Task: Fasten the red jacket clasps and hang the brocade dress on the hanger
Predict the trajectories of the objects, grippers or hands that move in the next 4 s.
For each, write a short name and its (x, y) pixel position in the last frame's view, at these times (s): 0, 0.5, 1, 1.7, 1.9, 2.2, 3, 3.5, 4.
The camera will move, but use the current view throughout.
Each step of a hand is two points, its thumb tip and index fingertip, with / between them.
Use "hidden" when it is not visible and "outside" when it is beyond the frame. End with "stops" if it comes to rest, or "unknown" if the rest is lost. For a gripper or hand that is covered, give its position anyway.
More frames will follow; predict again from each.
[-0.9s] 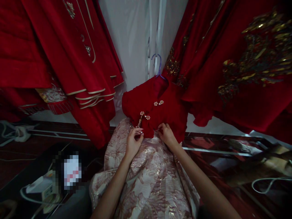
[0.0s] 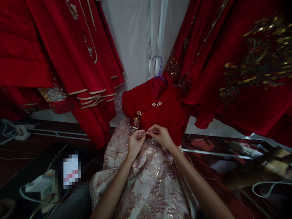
left hand: (145, 135)/(144, 132) (145, 137)/(145, 134) (147, 137)/(146, 133) (148, 136)/(148, 133) (147, 135)/(148, 135) (146, 136)/(147, 134) (145, 138)/(147, 140) (146, 137)/(146, 136) (142, 124)/(143, 121)
right hand: (148, 132)/(148, 132) (149, 133)/(148, 133) (161, 123)/(161, 123) (153, 134)/(151, 131) (152, 134)/(151, 132) (151, 135)/(150, 133) (150, 137)/(149, 135) (149, 137)/(149, 135) (158, 141)/(156, 139)

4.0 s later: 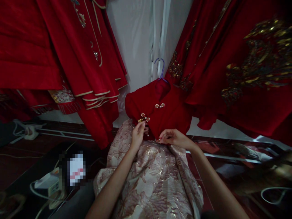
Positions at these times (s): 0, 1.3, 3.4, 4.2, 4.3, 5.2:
red jacket with flower clasps: (158, 113) (164, 115) (132, 114) (129, 119) stops
pink and gold brocade dress: (152, 178) (152, 178) (153, 162) (152, 162) (152, 163) (154, 166)
left hand: (145, 125)/(146, 122) (166, 108)/(166, 107) (136, 97)/(136, 99) (132, 99)/(131, 103) (131, 106)/(129, 110) (162, 113)/(162, 114)
right hand: (161, 141)/(160, 139) (167, 139)/(165, 137) unknown

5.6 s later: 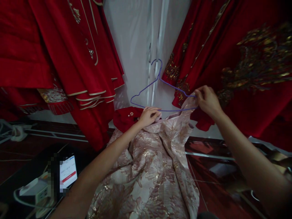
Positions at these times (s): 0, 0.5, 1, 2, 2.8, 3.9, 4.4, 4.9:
red jacket with flower clasps: (126, 119) (126, 119) (126, 119) (126, 119) (127, 123) (140, 110) (137, 110) (142, 107)
pink and gold brocade dress: (150, 167) (147, 167) (147, 168) (149, 165) (150, 165) (149, 167) (145, 170) (145, 170)
left hand: (160, 113)/(161, 115) (156, 113)/(157, 115) (161, 114)/(162, 115) (122, 100)/(123, 101) (130, 118)/(132, 110) (149, 84)/(147, 90) (143, 87)/(143, 92) (143, 92)/(142, 95)
right hand: (197, 92)/(196, 92) (211, 99)/(211, 99) (187, 87)/(187, 88) (184, 87)/(183, 89) (181, 90)/(181, 92) (175, 89)/(179, 95) unknown

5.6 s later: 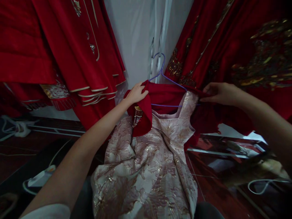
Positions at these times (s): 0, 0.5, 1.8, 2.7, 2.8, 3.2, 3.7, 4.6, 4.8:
red jacket with flower clasps: (147, 103) (160, 109) (160, 110) (160, 106) (160, 106) (159, 107) (160, 107) (159, 111) (159, 111)
left hand: (147, 91)/(145, 93) (147, 97)/(148, 94) (158, 113)/(158, 111) (162, 114)/(165, 110) (161, 112)/(165, 109) (160, 112)/(163, 116) (165, 116)/(168, 115) (151, 120)/(153, 120) (153, 122)/(154, 121)
right hand: (202, 100)/(205, 94) (153, 102)/(159, 102) (161, 108)/(160, 104) (162, 111)/(164, 100) (163, 114)/(166, 100) (176, 123)/(177, 113) (185, 108)/(179, 103) (155, 124)/(156, 121) (155, 124)/(159, 119)

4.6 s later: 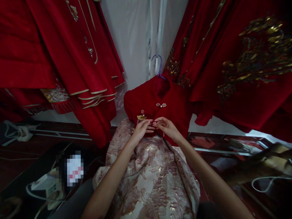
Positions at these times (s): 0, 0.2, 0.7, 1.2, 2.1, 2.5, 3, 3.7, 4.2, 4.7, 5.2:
left hand: (151, 121)/(153, 121) (153, 123)/(154, 121) (145, 118)/(142, 114) (146, 116)/(145, 114) (148, 133)/(144, 128) (148, 133)/(149, 130) (147, 133)/(147, 131) (148, 133)/(148, 130) (147, 134)/(146, 130) (150, 134)/(150, 132) (149, 129)/(148, 127)
right hand: (155, 124)/(156, 121) (154, 124)/(158, 119) (150, 114)/(150, 111) (148, 114)/(147, 112) (162, 130)/(160, 127) (158, 131)/(159, 127) (159, 132)/(162, 130) (151, 130)/(150, 129) (155, 129)/(155, 128) (156, 133)/(154, 130) (154, 135)/(154, 133)

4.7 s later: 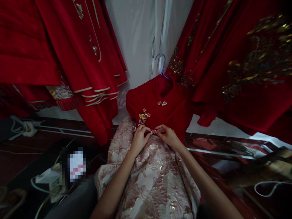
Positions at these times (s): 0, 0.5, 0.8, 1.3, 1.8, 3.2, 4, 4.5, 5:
red jacket with flower clasps: (160, 110) (160, 110) (160, 110) (161, 110) (164, 112) (161, 92) (151, 95) (128, 119) (128, 119)
pink and gold brocade dress: (151, 174) (151, 174) (151, 174) (151, 174) (151, 174) (151, 174) (152, 159) (152, 158) (151, 163)
left hand: (151, 133)/(152, 131) (151, 127)/(150, 126) (147, 113)/(149, 114) (155, 112)/(156, 113) (166, 104)/(164, 104) (147, 96)/(147, 93) (136, 92)/(135, 94) (137, 89)/(138, 92) (135, 106)/(135, 110)
right hand: (157, 132)/(156, 129) (156, 134)/(156, 132) (165, 137)/(163, 134) (167, 139)/(164, 137) (176, 144)/(173, 142) (175, 92)/(183, 90) unknown

